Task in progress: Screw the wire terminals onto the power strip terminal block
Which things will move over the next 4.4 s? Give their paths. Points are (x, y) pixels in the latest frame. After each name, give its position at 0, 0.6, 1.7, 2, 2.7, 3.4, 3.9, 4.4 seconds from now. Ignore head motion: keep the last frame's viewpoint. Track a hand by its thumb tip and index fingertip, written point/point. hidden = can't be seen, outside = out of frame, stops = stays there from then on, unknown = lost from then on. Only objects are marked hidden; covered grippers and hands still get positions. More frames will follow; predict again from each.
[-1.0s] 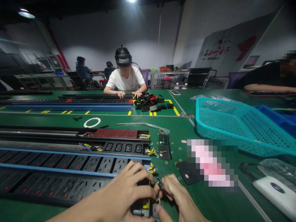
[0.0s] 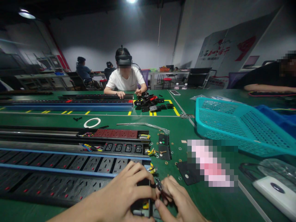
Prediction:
silver wrench: (160, 187) (158, 190) (159, 188) (159, 188) (160, 188) (158, 188) (174, 179) (176, 183)
left hand: outside/(159, 203) outside/(158, 204) outside/(154, 198) outside/(152, 200) outside/(154, 199) outside/(152, 199) outside/(155, 198) outside/(155, 204)
right hand: (162, 198)/(163, 202) (163, 201)/(164, 203) (161, 202)/(162, 201) (160, 201)/(162, 203) (161, 205)/(161, 203) (159, 203)/(162, 203) (169, 188)/(164, 198) (172, 179)/(166, 188)

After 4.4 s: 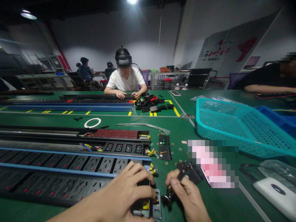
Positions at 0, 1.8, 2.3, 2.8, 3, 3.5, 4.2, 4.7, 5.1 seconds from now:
silver wrench: (176, 183) hidden hidden (157, 210) (171, 206) (158, 209) (167, 178) (160, 210) (157, 211)
left hand: outside/(155, 205) outside/(155, 194) outside/(154, 194) outside/(154, 196) outside/(155, 192) outside/(156, 190) outside/(158, 192) outside/(157, 190) outside/(157, 188)

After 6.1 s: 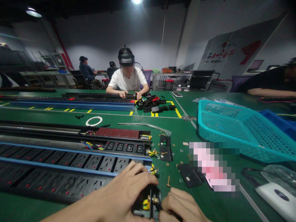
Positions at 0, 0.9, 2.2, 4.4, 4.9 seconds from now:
silver wrench: (160, 209) (174, 200) hidden (158, 211) (159, 201)
right hand: (165, 211)/outside (163, 203)/(162, 206) unknown

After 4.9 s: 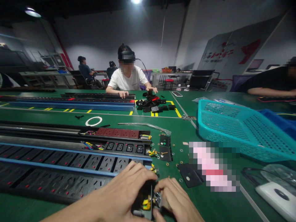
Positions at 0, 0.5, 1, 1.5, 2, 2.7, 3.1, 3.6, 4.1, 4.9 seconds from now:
silver wrench: (158, 200) (163, 196) (163, 194) (171, 180) (183, 208) (179, 206) stops
brass bolt: (169, 180) (169, 180) (169, 180) (169, 180) (169, 180) (169, 180) (169, 180) (162, 172) (159, 164) (153, 164)
left hand: outside/(157, 189) outside/(157, 188) outside/(158, 189) outside/(157, 187) outside/(155, 182) outside/(154, 183) outside/(154, 183) outside/(155, 183) (158, 175)/(161, 163) (147, 159)/(152, 162)
right hand: (160, 201)/(159, 203) (159, 199)/(160, 204) (159, 202)/(160, 204) (162, 184)/(167, 196) (193, 208)/(184, 210) (192, 213)/(179, 206) (187, 190)/(169, 182) (166, 174)/(162, 178) (156, 165)/(155, 168) (163, 166)/(161, 165)

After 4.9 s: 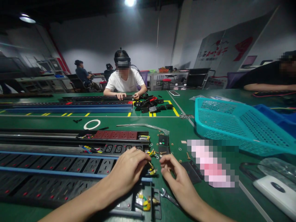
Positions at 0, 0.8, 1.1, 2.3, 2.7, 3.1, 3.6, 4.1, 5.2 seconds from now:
brass bolt: (151, 165) (151, 166) (152, 166) (154, 168) (155, 170) (155, 171) (158, 172) (156, 170) (159, 173)
left hand: (145, 160)/(151, 162) (146, 163)/(152, 165) (147, 164)/(153, 166) (150, 166)/(151, 168) (150, 168)/(151, 171) (151, 170)/(153, 172) (150, 171)/(161, 167) (149, 171)/(160, 162) (153, 173)/(161, 170)
right hand: (162, 167)/(160, 165) (159, 177)/(153, 169) (159, 180)/(153, 168) (157, 172)/(154, 164) (157, 173)/(154, 166) (158, 174)/(155, 170) (160, 175)/(156, 162) (162, 173)/(155, 161) (182, 146)/(177, 143)

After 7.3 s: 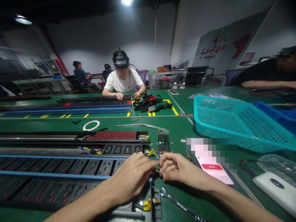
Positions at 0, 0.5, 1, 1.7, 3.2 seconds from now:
left hand: (151, 171)/(161, 167) (150, 170)/(160, 161) (149, 171)/(160, 163) (150, 175)/(162, 172) (152, 175)/(160, 173)
right hand: (165, 180)/(161, 168) (165, 180)/(158, 154) (166, 181)/(153, 156) (159, 173)/(156, 159) (163, 172)/(162, 166)

